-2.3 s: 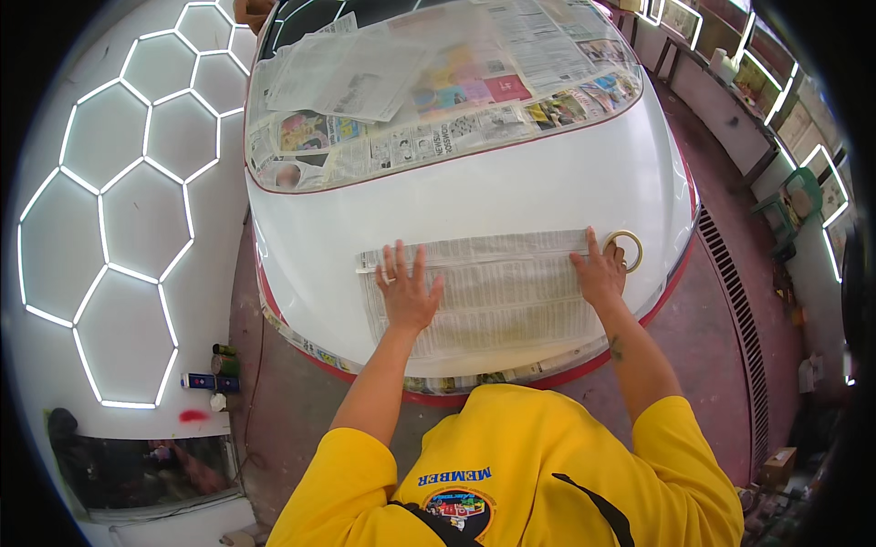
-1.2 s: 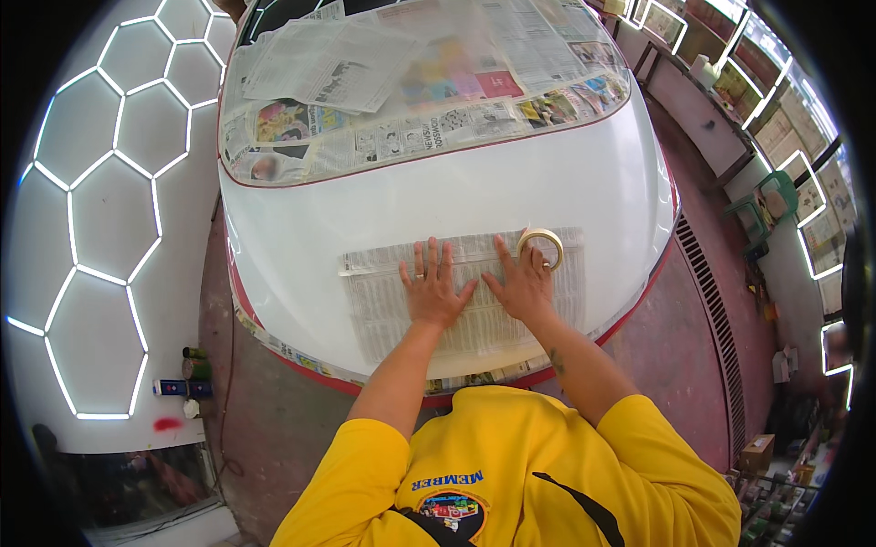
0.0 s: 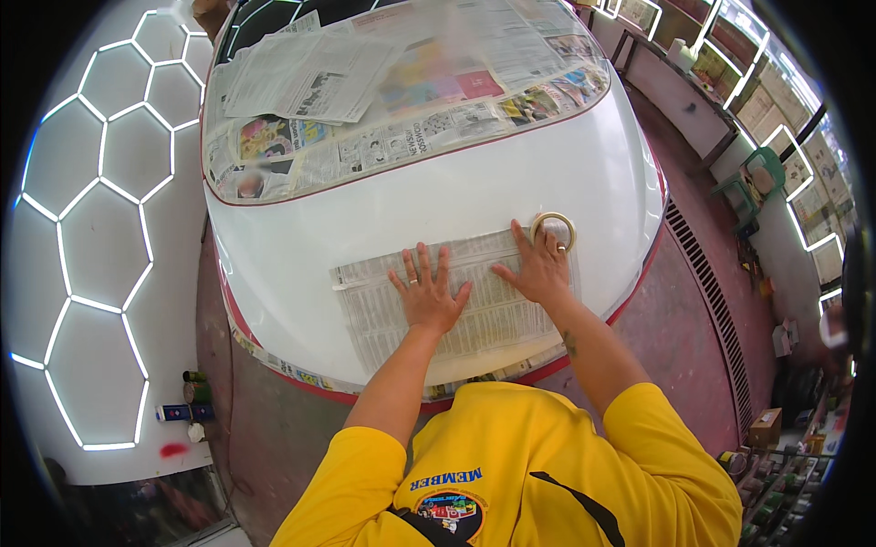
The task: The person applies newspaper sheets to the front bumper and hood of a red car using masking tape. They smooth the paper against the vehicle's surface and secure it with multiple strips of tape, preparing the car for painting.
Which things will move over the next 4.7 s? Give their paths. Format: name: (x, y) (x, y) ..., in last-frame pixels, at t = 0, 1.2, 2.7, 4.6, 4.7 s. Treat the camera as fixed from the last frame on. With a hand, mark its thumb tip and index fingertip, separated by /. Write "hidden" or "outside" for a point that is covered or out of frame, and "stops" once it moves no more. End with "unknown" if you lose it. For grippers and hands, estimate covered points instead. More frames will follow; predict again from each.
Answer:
text-printed newspaper sheet: (460, 298) (466, 297) (456, 307) (708, 343) (711, 337)
masking tape roll: (553, 234) (535, 236) (578, 262) (733, 365) (734, 357)
left hand: (466, 287)/(441, 249) (503, 283)/(486, 241) (376, 295)/(350, 264) (694, 387)/(690, 387) (696, 381)/(692, 382)
right hand: (496, 267)/(519, 221) (495, 266)/(498, 232) (559, 276)/(570, 273) (718, 385)/(717, 371) (719, 380)/(717, 367)

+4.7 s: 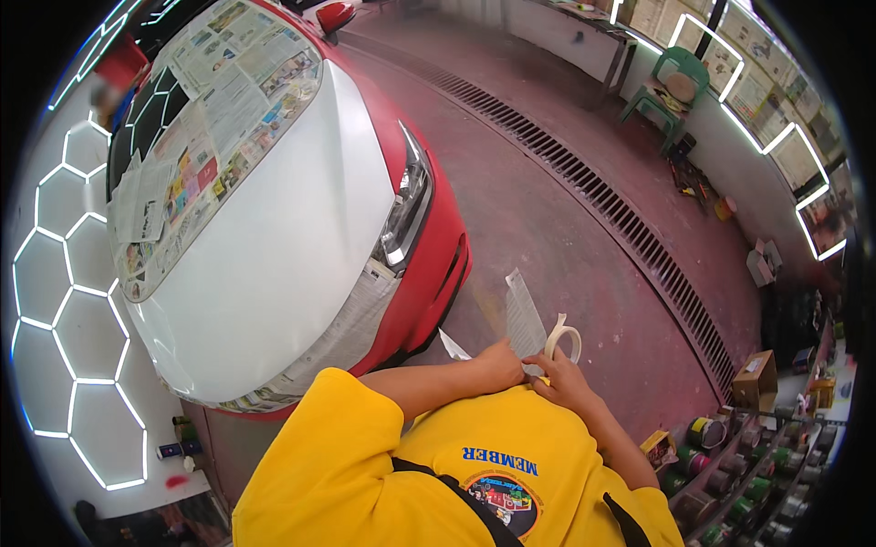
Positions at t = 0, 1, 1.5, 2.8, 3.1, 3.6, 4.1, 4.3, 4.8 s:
text-printed newspaper sheet: (521, 321) (525, 265) (474, 238) (409, 233) (413, 226) stops
masking tape roll: (564, 346) (514, 202) (461, 166) (400, 158) stops
left hand: (509, 382)/(510, 381) (480, 311)/(471, 308) (421, 286)/(417, 288) (353, 280)/(348, 284) (349, 288)/(344, 293) (351, 278)/(347, 282) (350, 276)/(347, 281) (350, 276)/(346, 284) (365, 267)/(361, 270)
right hand: (531, 383)/(525, 365) (526, 235)/(527, 227) (474, 198)/(472, 192) (410, 174)/(400, 182) stops

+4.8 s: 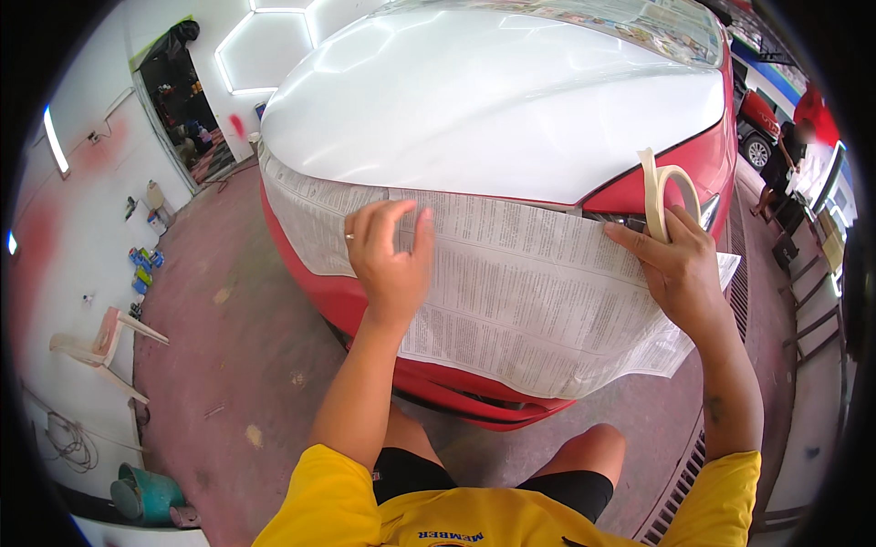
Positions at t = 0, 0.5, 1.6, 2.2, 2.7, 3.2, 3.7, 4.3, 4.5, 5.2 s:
text-printed newspaper sheet: (537, 291) (541, 298) (552, 298) (553, 293) (558, 295) (566, 299) (577, 301) (574, 298) (580, 299) (564, 298)
masking tape roll: (673, 204) (685, 226) (678, 207) (673, 205) (670, 200) (662, 208) (668, 204) (721, 209) (701, 219) (686, 215)
left hand: (421, 213)/(406, 199) (459, 239)/(442, 202) (493, 201)/(489, 185) (528, 208)/(539, 202) (537, 205)/(550, 201) (550, 247)/(575, 220) (553, 244)/(570, 217) (548, 245)/(569, 215) (556, 249)/(578, 223) (594, 282)/(599, 224)
right hand: (644, 247)/(616, 226) (641, 266)/(618, 242) (641, 247)/(614, 227) (637, 250)/(613, 226) (635, 247)/(608, 221) (626, 255)/(612, 225) (646, 242)/(628, 225) (686, 233)/(681, 213) (650, 262)/(649, 235) (644, 252)/(643, 233)

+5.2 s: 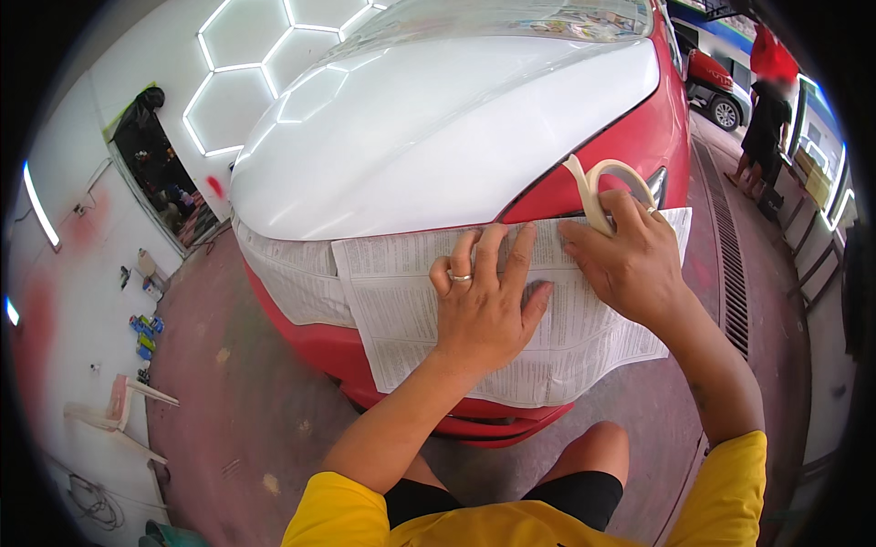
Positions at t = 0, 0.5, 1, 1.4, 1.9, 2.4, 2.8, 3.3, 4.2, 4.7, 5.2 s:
text-printed newspaper sheet: (509, 312) (512, 313) (501, 308) (485, 311) (498, 310) (517, 314) (531, 310) (531, 311) (545, 312) (541, 328) (521, 325)
masking tape roll: (620, 200) (619, 199) (633, 203) (620, 206) (620, 211) (623, 212) (629, 211) (639, 210) (649, 215) (622, 230) (633, 220)
left hand: (541, 289)/(530, 232) (515, 306)/(497, 247) (490, 309)/(472, 250) (382, 325)/(383, 284) (395, 306)/(399, 281) (548, 260)/(550, 221) (537, 261)/(537, 221) (549, 270)/(528, 223) (558, 240)/(559, 214) (558, 254)/(545, 234) (558, 256)/(550, 251)
right hand: (584, 248)/(577, 230) (575, 250)/(581, 229) (596, 251)/(593, 223) (592, 247)/(586, 217) (580, 259)/(576, 231) (577, 263)/(573, 230) (582, 264)/(583, 229) (585, 261)/(598, 224) (590, 254)/(604, 228) (601, 284)/(552, 265) (604, 274)/(568, 229)

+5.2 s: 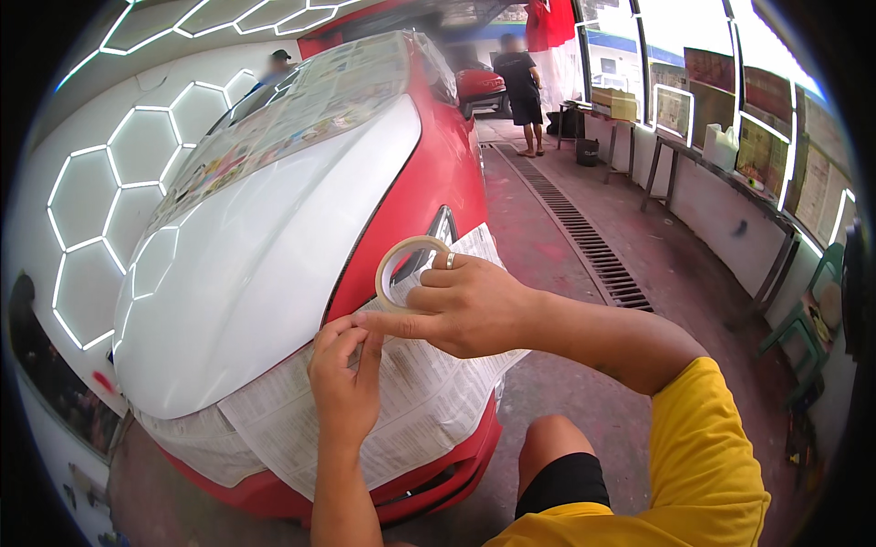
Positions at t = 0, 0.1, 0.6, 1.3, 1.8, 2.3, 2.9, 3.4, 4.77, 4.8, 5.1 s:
masking tape roll: (415, 275) (426, 282) (502, 147) (468, 252) (460, 248) (447, 205) (427, 228) (427, 227) (426, 237) stops
short masking tape strip: hidden hidden (387, 315) (370, 309) (367, 305) (375, 285) (369, 304) stops
left hand: (379, 333)/(373, 332) (378, 335)/(372, 336) (384, 326)/(379, 330) (358, 317)/(372, 326) (354, 313)/(371, 326) (362, 325)/(344, 308) (363, 328)/(359, 316) (357, 326)/(355, 319) stops
right hand: (419, 327)/(364, 314) (411, 320)/(362, 298) (513, 142)/(524, 115) (409, 303)/(394, 302) (403, 297)/(392, 294) (396, 271)/(393, 267) (391, 295)/(388, 288) (390, 296)/(390, 285) (397, 289)/(394, 285) stops

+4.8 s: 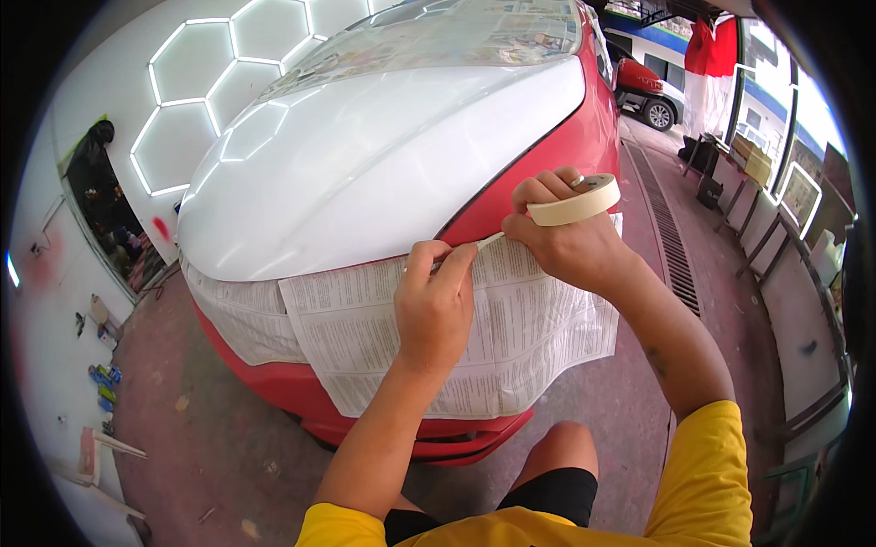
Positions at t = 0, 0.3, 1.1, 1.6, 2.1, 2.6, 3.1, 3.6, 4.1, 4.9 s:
masking tape roll: (574, 201) (574, 208) (570, 204) (560, 209) (559, 206) (590, 224) (577, 451) (574, 439) (609, 413) (558, 374)
left hand: (463, 256)/(469, 247) (463, 257)/(468, 248) (460, 259)/(469, 250) (459, 258)/(464, 248) (457, 260)/(461, 250) (452, 279)/(461, 257) (503, 273)/(491, 240) (511, 308)/(479, 247) (439, 339)/(406, 294) (350, 309)/(300, 279)
right hand: (523, 238)/(522, 232) (522, 242)/(518, 235) (513, 242)/(509, 235) (512, 243)/(503, 237) (509, 244)/(501, 241) (535, 245)/(531, 237) (527, 459)/(533, 455) (521, 453)/(527, 448) (556, 416)/(558, 405) (497, 377)/(491, 355)

